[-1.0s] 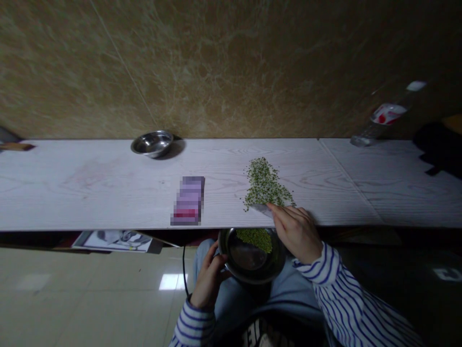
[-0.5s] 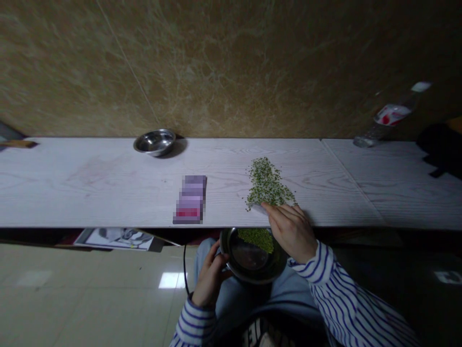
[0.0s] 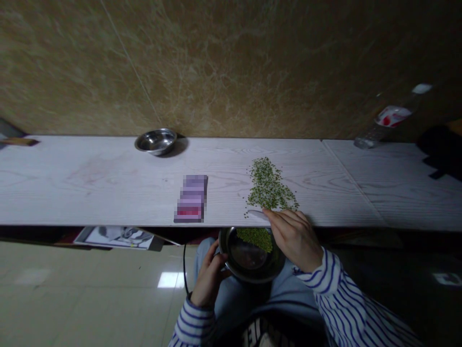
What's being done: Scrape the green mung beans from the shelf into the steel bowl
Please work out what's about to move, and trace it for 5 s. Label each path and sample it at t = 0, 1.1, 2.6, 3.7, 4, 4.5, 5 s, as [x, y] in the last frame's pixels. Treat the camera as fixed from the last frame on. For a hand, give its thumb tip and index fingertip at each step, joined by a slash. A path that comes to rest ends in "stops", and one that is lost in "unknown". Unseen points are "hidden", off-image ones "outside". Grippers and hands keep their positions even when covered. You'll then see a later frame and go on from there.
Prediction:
steel bowl with mung beans: [251, 254] [249, 254] [244, 253] stops
clear plastic scraper: [258, 214] [253, 211] [248, 217] [255, 194] [251, 200] [237, 195] [244, 205]
left hand: [225, 252]/[223, 238] [223, 254]/[221, 239] [218, 254]/[217, 240] stops
right hand: [272, 218]/[262, 211] [265, 215]/[255, 208] [258, 224]/[248, 216] [261, 196]/[255, 189] [259, 204]/[252, 197] [246, 200]/[238, 197] [259, 208]/[250, 208]

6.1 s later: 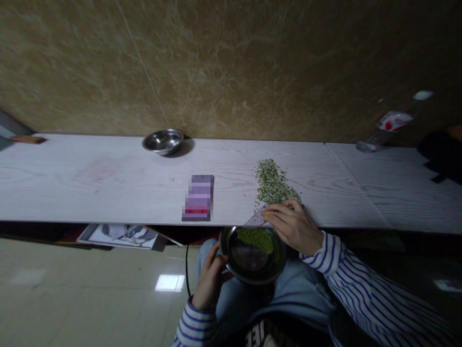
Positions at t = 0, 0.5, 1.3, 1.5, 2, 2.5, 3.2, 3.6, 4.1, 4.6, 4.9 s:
clear plastic scraper: [256, 219] [262, 204] [262, 206] [265, 212] [270, 213] [268, 213] [267, 212] [267, 209] [264, 217] [274, 220] [274, 216]
right hand: [271, 219]/[260, 218] [277, 210]/[268, 207] [276, 211]/[267, 209] [279, 217]/[269, 214] [284, 218]/[276, 214] [282, 221]/[273, 217] [280, 219]/[273, 215] [280, 217]/[272, 212] [276, 225]/[267, 220] [288, 230]/[280, 224] [284, 224]/[276, 216]

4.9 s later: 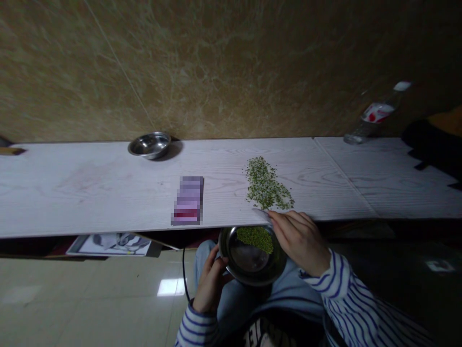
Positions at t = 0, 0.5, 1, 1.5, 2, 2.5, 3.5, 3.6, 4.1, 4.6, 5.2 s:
steel bowl with mung beans: [252, 254] [246, 252] [252, 253] [254, 253] [254, 252] [242, 252] [241, 251] [242, 251] [246, 252] [251, 252] [255, 253]
clear plastic scraper: [263, 214] [249, 201] [270, 193] [268, 201] [268, 203] [243, 195] [233, 216] [235, 218] [240, 225] [267, 209] [266, 216]
left hand: [226, 255]/[223, 241] [221, 254]/[218, 239] [226, 252]/[224, 240] [227, 252]/[225, 239] [227, 252]/[225, 238] [216, 253]/[215, 240] [214, 254]/[213, 240] [215, 254]/[214, 240] [219, 255]/[218, 241] [224, 254]/[223, 240] [228, 253]/[226, 239]
right hand: [273, 221]/[265, 214] [257, 203]/[250, 195] [280, 197]/[274, 190] [278, 208]/[267, 199] [278, 210]/[270, 202] [253, 199]/[245, 195] [247, 212]/[240, 218] [251, 212]/[242, 217] [254, 225]/[247, 226] [277, 215]/[270, 210] [279, 224]/[270, 217]

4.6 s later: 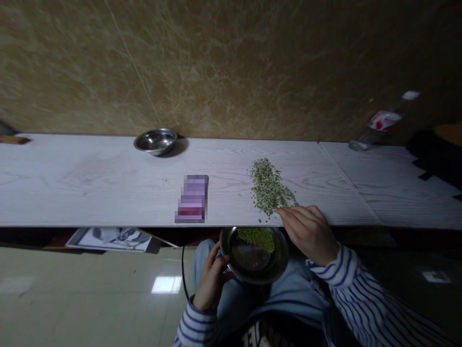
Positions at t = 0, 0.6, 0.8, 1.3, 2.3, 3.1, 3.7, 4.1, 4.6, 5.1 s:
steel bowl with mung beans: [253, 254] [257, 254] [258, 255] [262, 256] [266, 261] [270, 259] stops
clear plastic scraper: [273, 211] [271, 218] [271, 222] [271, 228] [305, 225] [291, 205] [288, 209] [289, 214] [289, 215] [287, 220]
left hand: [227, 254]/[226, 240] [231, 253]/[228, 239] [232, 253]/[230, 239] [236, 254]/[233, 240] [245, 263]/[236, 247] [246, 257]/[240, 245] stops
right hand: [283, 217]/[275, 212] [284, 226]/[275, 219] [285, 229]/[277, 222] [284, 238]/[272, 231] [321, 235]/[313, 227] [300, 212]/[291, 207] [303, 218]/[292, 212] [305, 222]/[295, 217] [304, 224]/[294, 218] [303, 230]/[292, 222]

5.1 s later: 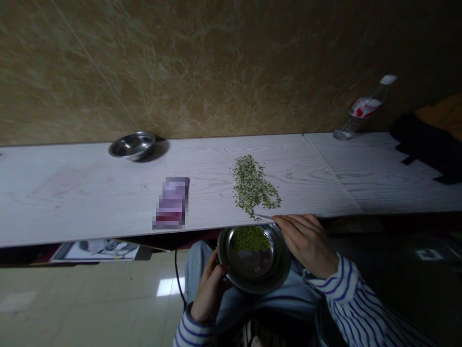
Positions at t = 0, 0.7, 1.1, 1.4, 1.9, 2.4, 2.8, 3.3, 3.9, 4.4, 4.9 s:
clear plastic scraper: [267, 218] [263, 216] [258, 217] [257, 221] [251, 222] [255, 203] [258, 192] [262, 203] [257, 213] [255, 216] [270, 217]
right hand: [283, 227]/[272, 220] [279, 225]/[267, 220] [275, 225]/[263, 220] [273, 230]/[260, 223] [267, 229]/[256, 222] [267, 206]/[258, 202] [270, 197]/[262, 193] [276, 210]/[265, 205] [271, 221]/[260, 216] [269, 224]/[258, 220] [287, 225]/[274, 220]

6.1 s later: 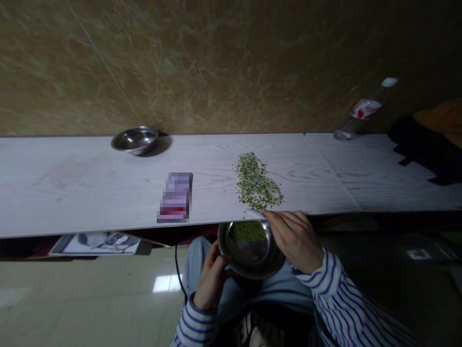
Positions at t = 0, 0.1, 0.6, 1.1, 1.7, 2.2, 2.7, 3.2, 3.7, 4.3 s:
clear plastic scraper: [258, 212] [254, 212] [252, 209] [244, 198] [264, 189] [259, 189] [253, 198] [240, 192] [239, 186] [247, 193]
pile of green mung beans: [256, 183] [257, 183] [256, 183] [256, 178] [253, 176] [254, 176] [254, 177] [253, 173] [251, 171] [251, 176]
right hand: [272, 222]/[261, 214] [267, 222]/[257, 214] [263, 217]/[256, 209] [252, 201]/[247, 193] [274, 191]/[268, 184] [270, 196]/[262, 189] [266, 205]/[255, 200] [252, 197]/[243, 195] [251, 191]/[244, 190] [258, 193]/[250, 193]

